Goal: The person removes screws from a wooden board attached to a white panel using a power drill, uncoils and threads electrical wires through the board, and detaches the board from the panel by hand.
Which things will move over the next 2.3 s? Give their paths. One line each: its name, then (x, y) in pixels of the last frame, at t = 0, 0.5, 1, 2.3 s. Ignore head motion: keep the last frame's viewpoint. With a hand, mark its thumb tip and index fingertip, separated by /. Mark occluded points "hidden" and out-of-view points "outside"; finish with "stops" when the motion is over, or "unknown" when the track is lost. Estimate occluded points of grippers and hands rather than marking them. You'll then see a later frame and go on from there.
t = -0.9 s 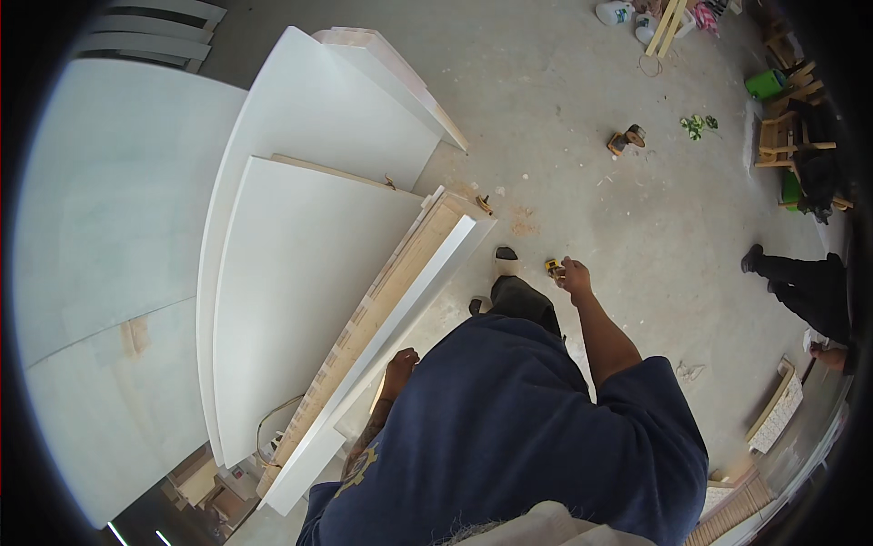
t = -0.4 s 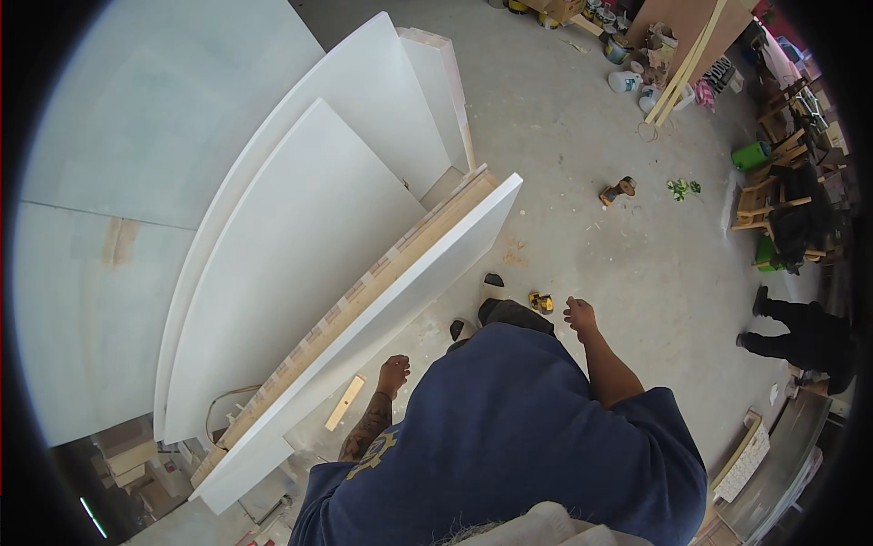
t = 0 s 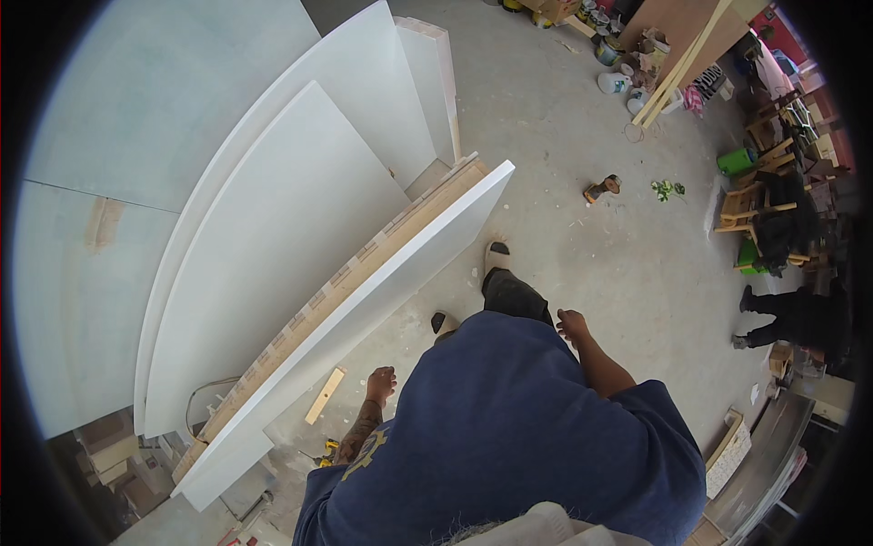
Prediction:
left hand: (397, 370)/(395, 366) (427, 339)/(425, 337) (449, 329)/(447, 333) (570, 278)/(561, 283)
right hand: (557, 308)/(556, 315) (564, 227)/(564, 235) (553, 173)/(552, 181) (488, 157)/(474, 158)

